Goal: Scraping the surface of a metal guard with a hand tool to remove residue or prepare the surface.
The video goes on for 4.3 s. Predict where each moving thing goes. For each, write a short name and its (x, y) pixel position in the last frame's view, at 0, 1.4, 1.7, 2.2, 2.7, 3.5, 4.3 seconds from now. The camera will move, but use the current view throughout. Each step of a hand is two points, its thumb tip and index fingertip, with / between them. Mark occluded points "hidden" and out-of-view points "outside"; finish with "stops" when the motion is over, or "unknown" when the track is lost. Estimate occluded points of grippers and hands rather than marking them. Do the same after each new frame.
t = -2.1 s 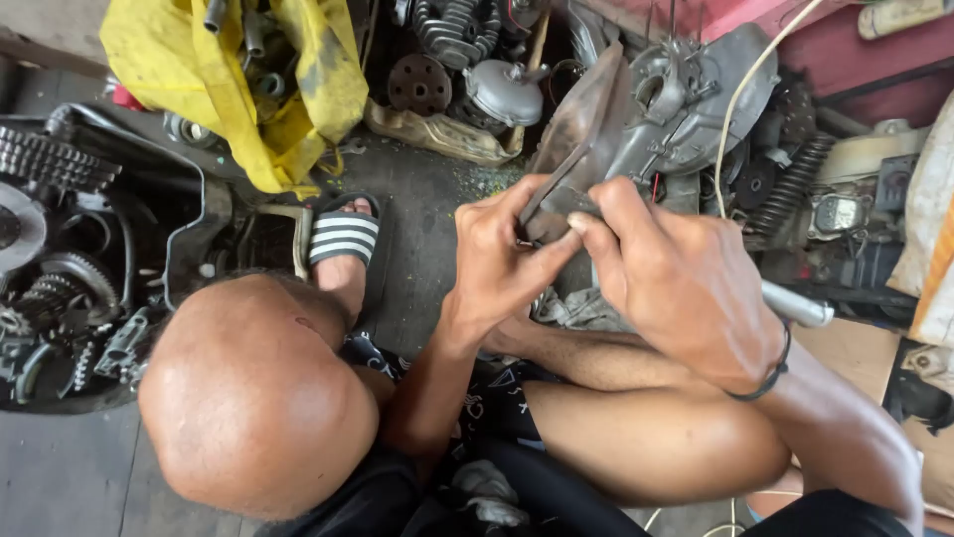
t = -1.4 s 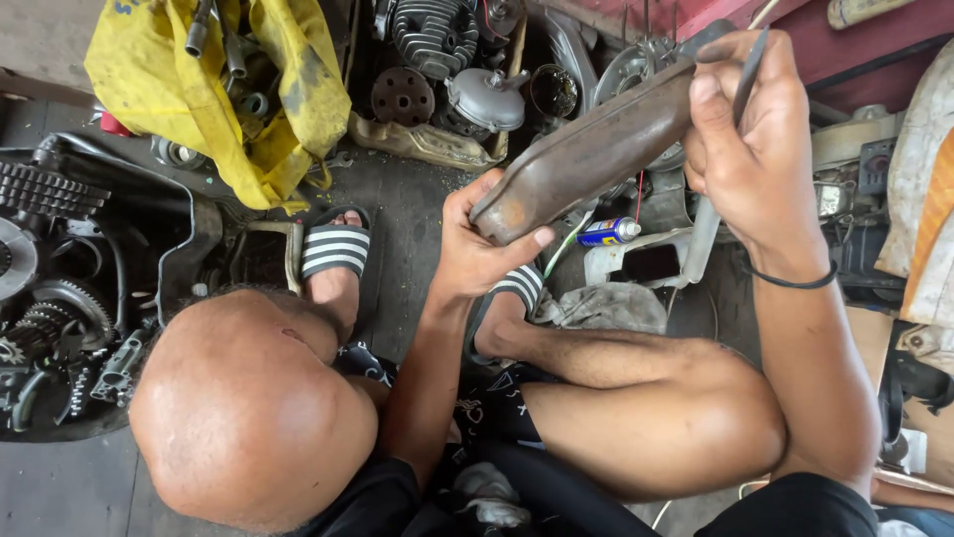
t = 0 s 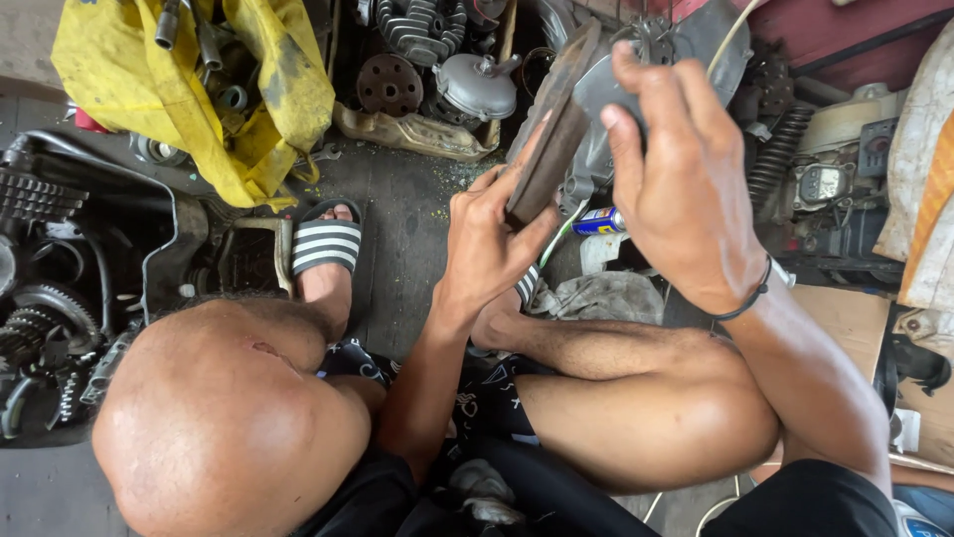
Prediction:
rusty metal guard: (553, 127) (544, 116) (540, 117) (551, 127) (554, 127) (549, 123) (437, 72)
flat-blade scraper with grey handle: (693, 186) (692, 174) (719, 173) (753, 210) (748, 225) (740, 221) (580, 222)
left hand: (551, 213)/(555, 142) (539, 214)/(539, 136) (531, 208)/(532, 135) (532, 219)/(547, 162) (532, 222)/(542, 203) (531, 216)/(543, 149) (500, 185)/(464, 107)
right hand: (612, 110)/(618, 56) (610, 145)/(612, 58) (616, 131)/(643, 61) (625, 150)/(627, 122) (610, 164)/(610, 133) (619, 158)/(618, 109) (543, 225)/(496, 139)

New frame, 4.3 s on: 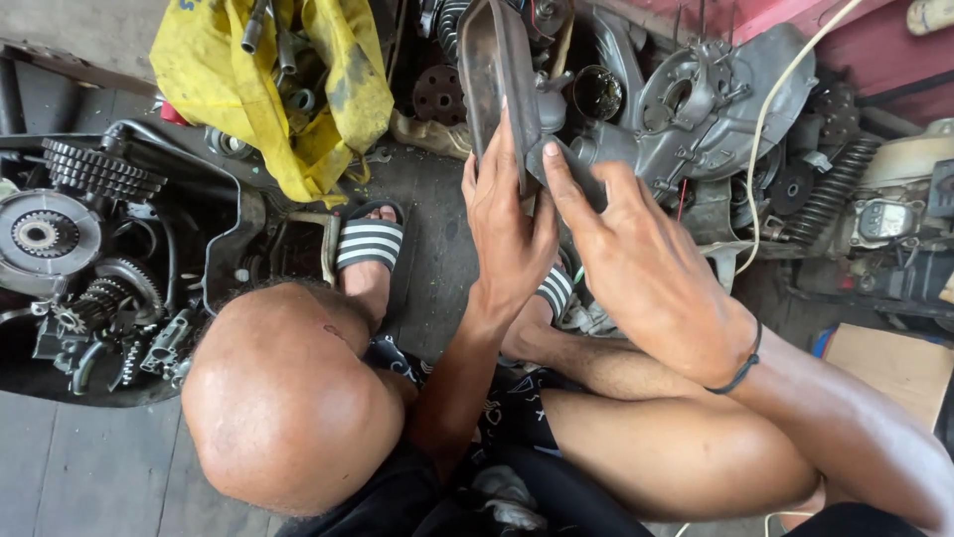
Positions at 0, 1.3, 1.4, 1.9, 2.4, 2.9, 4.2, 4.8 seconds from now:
rusty metal guard: (496, 82) (514, 90) (512, 87) (530, 98) (566, 110) (566, 119) (576, 137) (580, 138)
flat-blade scraper with grey handle: (626, 231) (634, 264) (641, 280) (642, 265) (731, 128) (746, 162) (733, 166) (714, 178)
left hand: (547, 192)/(519, 116) (554, 203)/(537, 135) (555, 195)/(534, 127) (562, 204)/(546, 137) (568, 213)/(562, 145) (565, 216)/(560, 148) (567, 231)/(572, 166) (569, 232)/(572, 162)
right hand: (589, 232)/(550, 148) (579, 206)/(569, 132) (579, 227)/(565, 160) (579, 202)/(569, 134) (661, 113)/(656, 6) (654, 110)/(630, 60) (646, 110)/(623, 58) (629, 127)/(601, 95)

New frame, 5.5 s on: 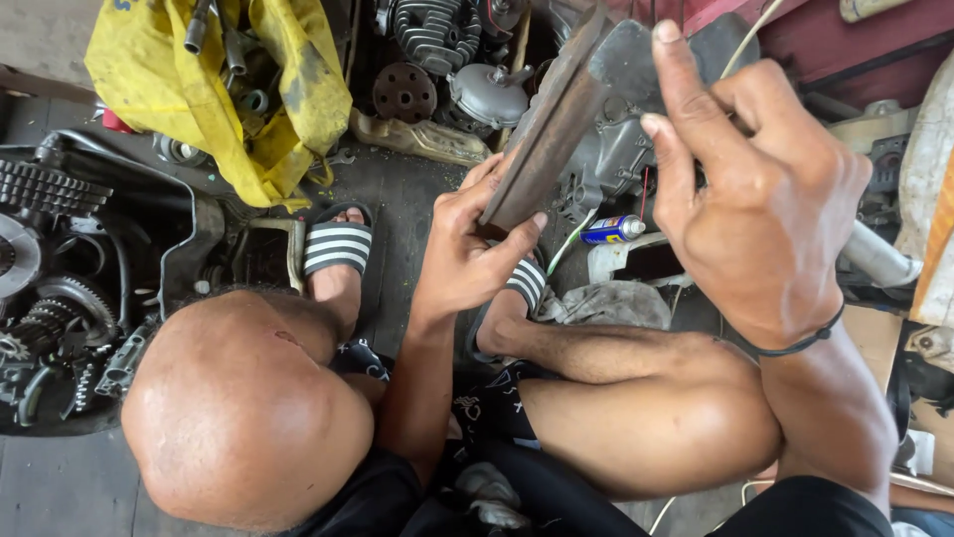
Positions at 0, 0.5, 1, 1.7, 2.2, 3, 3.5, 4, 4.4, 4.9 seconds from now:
flat-blade scraper with grey handle: (753, 161) (658, 259) (684, 222) (675, 246) (648, 244) (659, 223) (670, 202) (671, 195) (645, 237) (668, 218)
left hand: (536, 224)/(544, 166) (524, 236)/(534, 146) (534, 222)/(537, 153) (525, 234)/(531, 151) (524, 229)/(523, 148) (522, 230)/(518, 166) (520, 230)/(514, 168) (520, 233)/(514, 158) (517, 237)/(523, 187) (521, 233)/(526, 178)
right hand: (670, 117)/(660, 35) (570, 259)/(544, 199) (594, 207)/(567, 155) (585, 238)/(551, 194) (576, 243)/(533, 202) (585, 211)/(542, 161) (598, 187)/(563, 143) (597, 180)/(559, 135) (568, 234)/(524, 192) (602, 210)/(552, 171)

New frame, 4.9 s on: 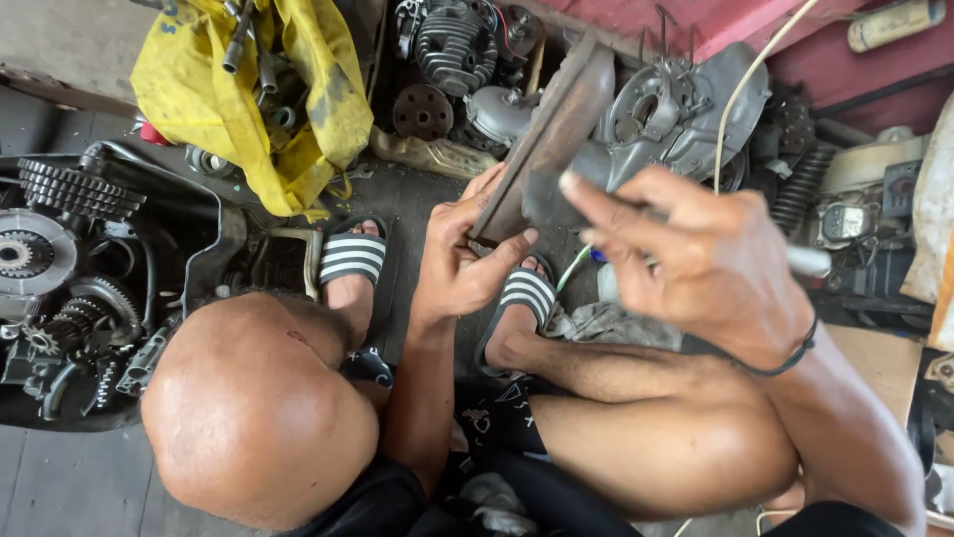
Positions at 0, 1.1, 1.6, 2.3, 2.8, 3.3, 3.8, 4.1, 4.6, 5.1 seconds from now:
rusty metal guard: (549, 137) (548, 143) (550, 143) (545, 137) (541, 131) (539, 120) (540, 120) (547, 120) (544, 133) (545, 138)
flat-blade scraper with grey handle: (674, 230) (685, 208) (694, 198) (656, 222) (645, 220) (626, 219) (636, 215) (640, 225) (625, 245) (624, 242)
left hand: (531, 244)/(536, 191) (532, 255)/(533, 216) (527, 250)/(527, 186) (521, 249)/(519, 190) (512, 244)/(510, 181) (512, 231)/(509, 175) (527, 228)/(515, 163) (533, 232)/(526, 169) (532, 240)/(526, 171) (532, 247)/(529, 162)
right hand: (610, 222)/(561, 183) (621, 195)/(585, 156) (628, 183)/(595, 149) (598, 220)/(556, 182) (593, 218)/(544, 182) (568, 216)/(522, 177) (580, 214)/(538, 171) (583, 223)/(541, 181) (566, 245)/(523, 209) (567, 241)/(517, 215)

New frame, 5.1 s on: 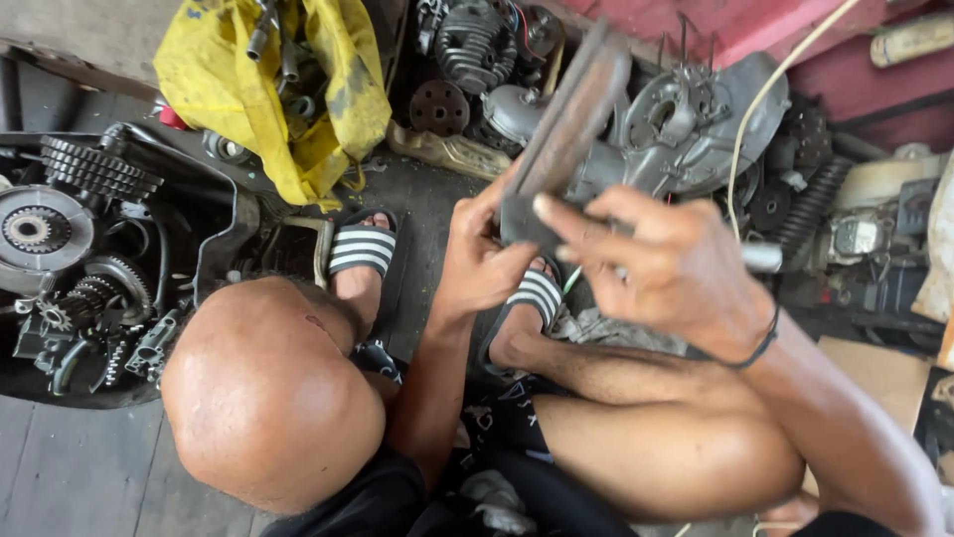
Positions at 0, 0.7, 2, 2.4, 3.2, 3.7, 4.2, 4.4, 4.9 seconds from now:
rusty metal guard: (566, 131) (567, 117) (546, 122) (554, 121) (560, 127) (564, 136) (571, 139) (575, 141) (584, 168)
flat-blade scraper with grey handle: (641, 239) (643, 217) (645, 211) (634, 228) (653, 223) (658, 230) (663, 249) (679, 231) (690, 211)
left hand: (547, 240)/(549, 154) (539, 225)/(527, 148) (541, 224)/(524, 157) (548, 229)/(535, 138) (556, 232)/(564, 164) (550, 244)/(565, 168) (543, 242)/(559, 156) (550, 242)/(557, 170) (545, 258)/(561, 188)
right hand: (583, 236)/(535, 207) (604, 218)/(558, 191) (596, 205)/(551, 170) (578, 232)/(532, 204) (595, 219)/(550, 189) (601, 231)/(554, 203) (608, 261)/(549, 227) (612, 245)/(560, 227) (620, 226)/(568, 207)

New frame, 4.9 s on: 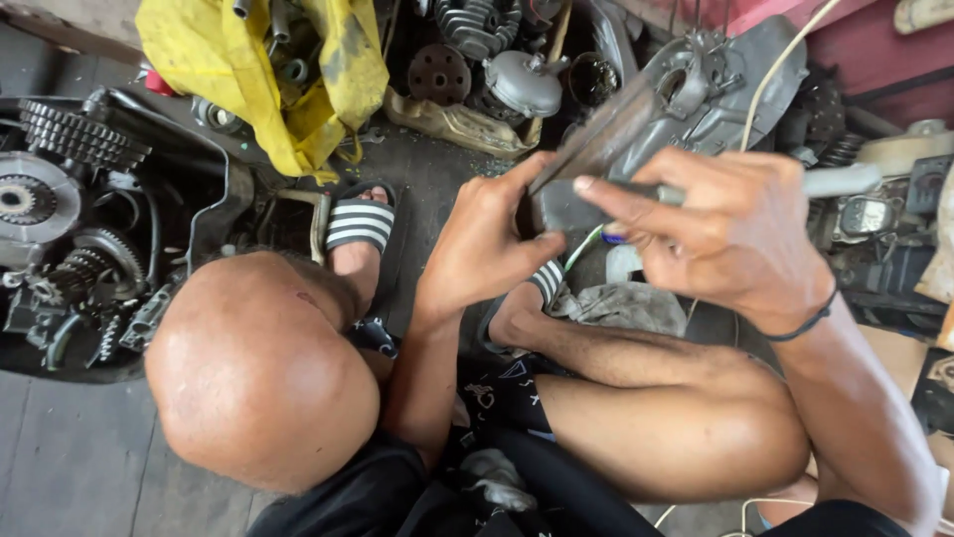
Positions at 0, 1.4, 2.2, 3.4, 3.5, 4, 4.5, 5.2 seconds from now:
rusty metal guard: (593, 146) (586, 132) (593, 131) (584, 144) (589, 139) (588, 147) (594, 147) (570, 130)
flat-blade scraper with grey handle: (704, 194) (690, 197) (696, 214) (741, 202) (723, 212) (717, 206) stops
left hand: (548, 241)/(568, 167) (582, 237)/(583, 128) (576, 223)/(578, 168) (558, 235)/(563, 194) (560, 233)/(566, 191) (554, 242)/(564, 204) (561, 238)/(573, 196) (559, 222)/(553, 168)
right hand: (628, 209)/(574, 187) (619, 214)/(592, 182) (628, 225)/(573, 196) (653, 212)/(596, 191) (622, 222)/(579, 207) (633, 226)/(580, 202) (649, 216)/(591, 200) (635, 209)/(581, 185)

